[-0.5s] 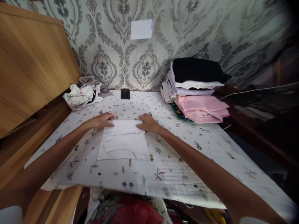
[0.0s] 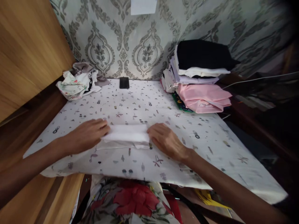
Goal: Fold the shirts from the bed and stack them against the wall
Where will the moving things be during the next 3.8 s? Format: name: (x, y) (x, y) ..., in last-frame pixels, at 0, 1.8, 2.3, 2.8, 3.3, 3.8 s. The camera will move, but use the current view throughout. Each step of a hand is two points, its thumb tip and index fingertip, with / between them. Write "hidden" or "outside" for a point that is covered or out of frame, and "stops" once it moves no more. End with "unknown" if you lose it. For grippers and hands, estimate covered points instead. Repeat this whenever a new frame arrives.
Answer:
plain white shirt: (127, 136) (203, 102) (216, 87) (207, 88) stops
white floral print shirt: (73, 86) (73, 86) (73, 86) (73, 86) (108, 99) (134, 139)
left hand: (99, 136)/(104, 137) (180, 98)/(173, 96) (169, 100)/(170, 96) (99, 94)/(104, 93) (120, 108)/(118, 113) (131, 130)/(132, 128)
right hand: (152, 135)/(150, 139) (220, 100)/(219, 103) (201, 93)/(199, 91) (194, 96)/(190, 97) (145, 105)/(141, 106) (140, 123)/(140, 113)

